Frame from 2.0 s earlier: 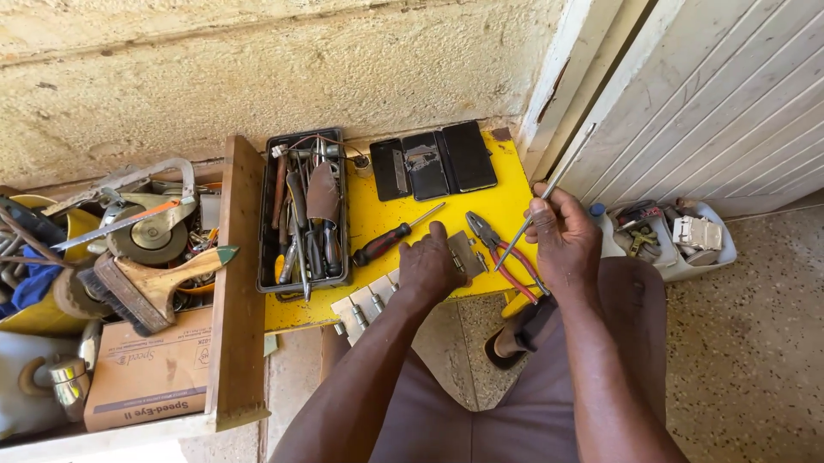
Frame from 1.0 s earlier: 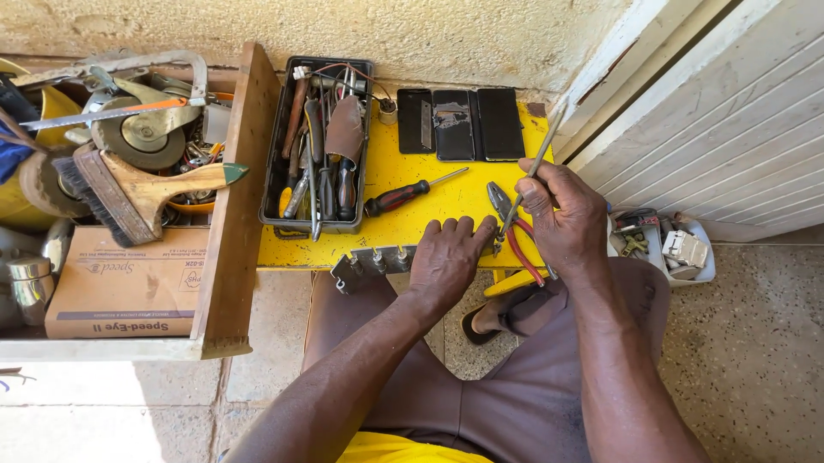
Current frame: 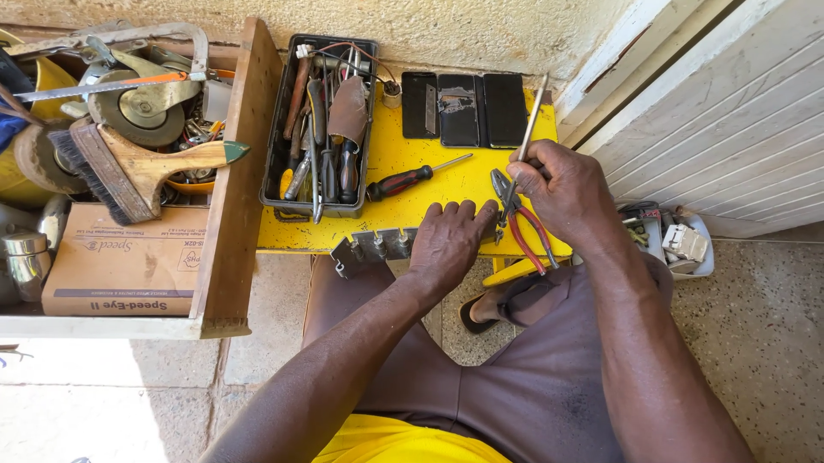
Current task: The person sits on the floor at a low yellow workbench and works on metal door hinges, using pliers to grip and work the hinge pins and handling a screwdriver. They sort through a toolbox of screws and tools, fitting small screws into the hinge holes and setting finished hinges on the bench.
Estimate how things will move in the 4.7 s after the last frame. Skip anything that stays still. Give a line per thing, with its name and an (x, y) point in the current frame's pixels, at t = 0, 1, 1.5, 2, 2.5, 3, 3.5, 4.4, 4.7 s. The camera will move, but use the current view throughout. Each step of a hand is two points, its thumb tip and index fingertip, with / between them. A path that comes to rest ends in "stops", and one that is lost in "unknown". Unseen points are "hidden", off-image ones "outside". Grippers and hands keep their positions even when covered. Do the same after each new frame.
long thin metal rod: (524, 149) (488, 146) (508, 84) (353, 84) (253, 117) (264, 102) stops
brown piece of sandpaper: (348, 109) (348, 109) (348, 109) (348, 109) (348, 109) (345, 102) (319, 107) (272, 117) (272, 117)
screwdriver with black and orange handle: (348, 159) (348, 159) (348, 159) (348, 159) hidden hidden hidden (339, 120) (336, 115)
left hand: (468, 229)/(491, 207) (471, 244)/(487, 192) (473, 238)/(484, 195) (471, 246)/(467, 190) (464, 231)/(454, 212) (466, 239)/(461, 207) (468, 240)/(467, 202) (479, 231)/(467, 190) (479, 231)/(466, 192)
right hand: (516, 162)/(515, 162) (488, 145)/(488, 139) (502, 87)/(502, 86) (364, 86)/(371, 76) (268, 115)/(287, 90) (317, 135)/(316, 111) (311, 135)/(312, 88) (315, 157)/(336, 144) (299, 165)/(298, 154)

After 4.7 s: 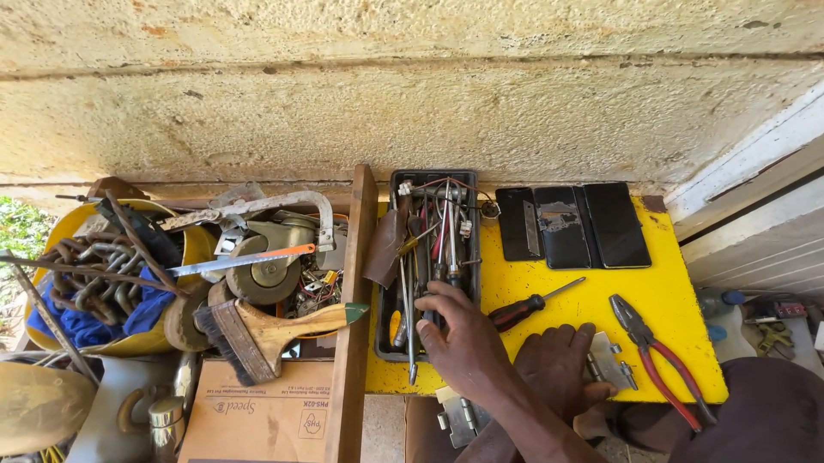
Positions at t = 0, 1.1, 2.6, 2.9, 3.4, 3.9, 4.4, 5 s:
screwdriver with black and orange handle: (453, 268) (412, 235) (372, 278) stops
left hand: (619, 388)/(591, 330) (615, 388)/(591, 324) (582, 364)/(596, 331) (593, 379)/(584, 358) (602, 391)/(583, 340) (603, 362)/(591, 311) (596, 378)/(592, 333) (576, 375)/(584, 343)
right hand: (420, 325)/(415, 307) (402, 263)/(389, 274) (451, 308)/(455, 296) (430, 291)/(430, 291) (452, 282)/(456, 270) (470, 308)/(449, 315) (454, 324)/(458, 324) (480, 291)/(472, 277)

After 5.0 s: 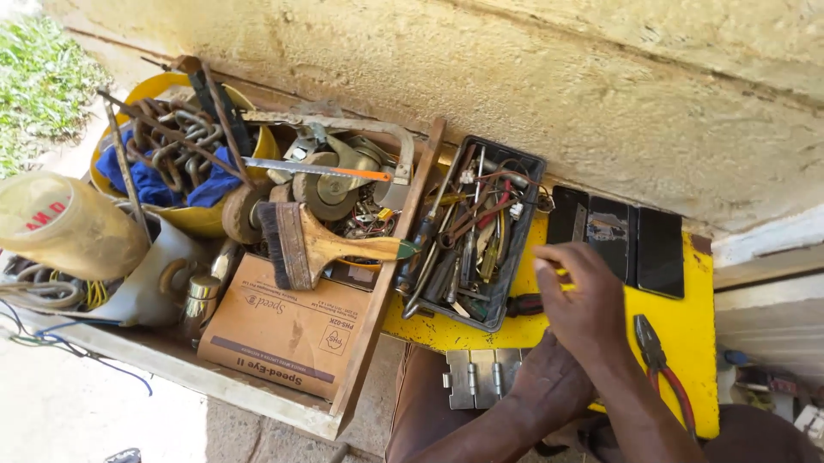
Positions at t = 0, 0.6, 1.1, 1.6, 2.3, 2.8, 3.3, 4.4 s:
left hand: (591, 374)/(606, 348) (485, 270)/(481, 279) (478, 290)/(471, 284) (468, 296)/(475, 287) (479, 269)/(490, 281) (489, 251)/(509, 254) (468, 270)/(488, 272) (463, 295)/(452, 296)
right hand: (541, 265)/(536, 251) (580, 334)/(579, 321) stops

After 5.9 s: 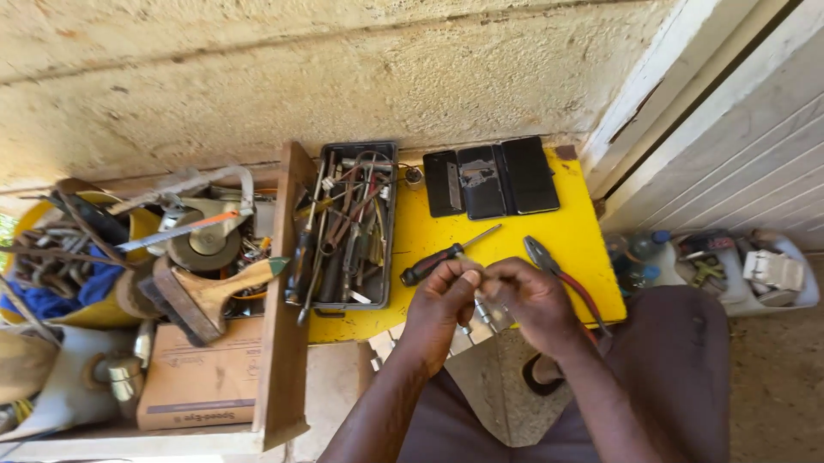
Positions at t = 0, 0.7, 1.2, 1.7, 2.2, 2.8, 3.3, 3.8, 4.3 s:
strip of joined metal hinges: (440, 334) (451, 324) (449, 327) (449, 326) (448, 327) (451, 330) (485, 311) (548, 287) (550, 284)
red-handled pliers: (563, 277) (563, 277) (563, 277) (563, 277) (563, 277) (556, 277) (625, 290) (677, 286) (689, 238)
small L-shaped metal key: (474, 270) (535, 262) (521, 264) (517, 265) (519, 263) (520, 265) (575, 260) (664, 265) hidden
left hand: (476, 273)/(481, 272) (532, 314)/(499, 278) (528, 313)/(499, 245) (531, 315)/(504, 253) (530, 314)/(509, 255) (530, 313)/(517, 269) (570, 293)/(570, 268) (648, 288)/(649, 274) (654, 290)/(658, 276)
right hand: (491, 283)/(483, 276) (539, 246)/(532, 237) (527, 246)/(516, 240) (517, 259)/(511, 249) (537, 249)/(527, 231) (559, 318)/(574, 276) (647, 308)/(631, 289) (694, 299)/(685, 286) (694, 273)/(711, 250)

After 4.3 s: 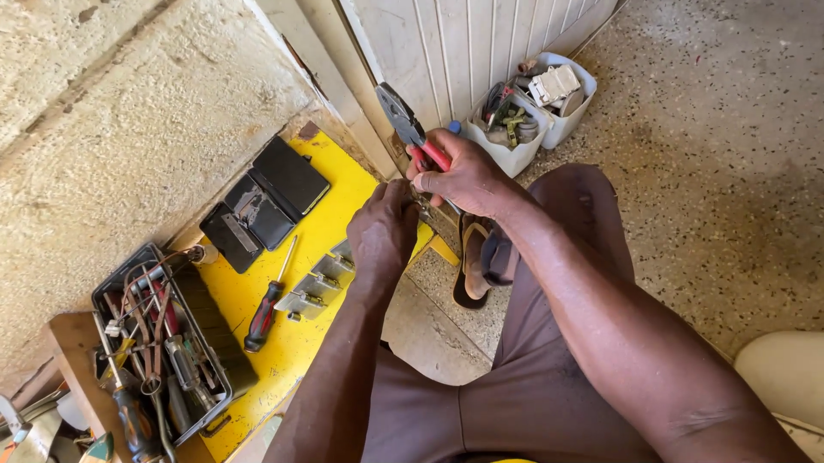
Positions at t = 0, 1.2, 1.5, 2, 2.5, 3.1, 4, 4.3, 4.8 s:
red-handled pliers: (420, 141) (436, 187) (436, 194) (451, 194) (464, 182) (459, 196) (453, 182) (450, 169) (438, 181)
left hand: (417, 208)/(409, 195) (419, 204)/(417, 204) (420, 210)/(418, 206) (420, 209)/(422, 205) (414, 206)/(422, 196) (416, 204)/(423, 193) (420, 213)/(423, 206) stops
right hand: (412, 182)/(411, 153) (459, 218)/(448, 169) (430, 237)/(449, 196) (444, 232)/(463, 207) (454, 243)/(478, 202) (464, 226)/(464, 193) (456, 237)/(480, 177) (451, 224)/(474, 166) (452, 229)/(464, 174)

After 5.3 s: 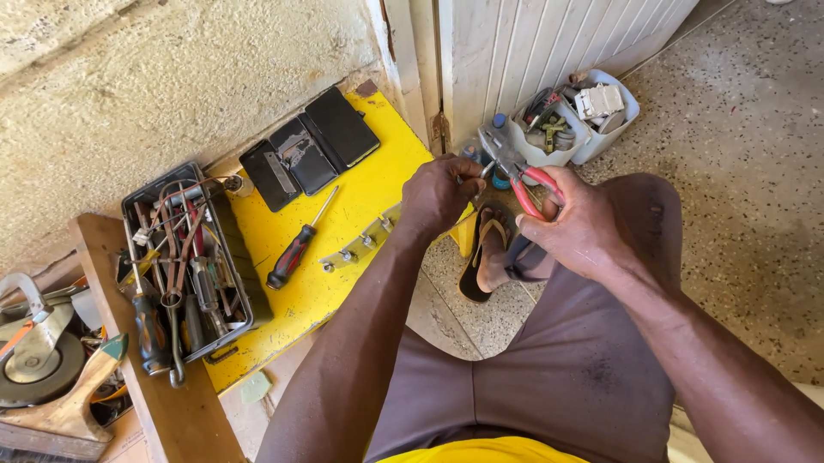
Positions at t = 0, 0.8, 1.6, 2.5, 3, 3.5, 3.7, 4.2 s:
red-handled pliers: (521, 175) (529, 132) (530, 160) (518, 182) (513, 186) (507, 187) stops
small L-shaped metal key: (487, 170) (481, 167) (477, 171) (473, 177) stops
left hand: (479, 181)/(487, 174) (477, 184)/(481, 177) (479, 189)/(479, 184) (471, 175)/(472, 180) (473, 178)/(477, 174) (467, 184)/(470, 176) stops
right hand: (522, 221)/(534, 182) (518, 190)/(547, 135) (522, 220)/(546, 176) (508, 235)/(530, 200) (510, 238)/(528, 201) (506, 242)/(525, 202) stops

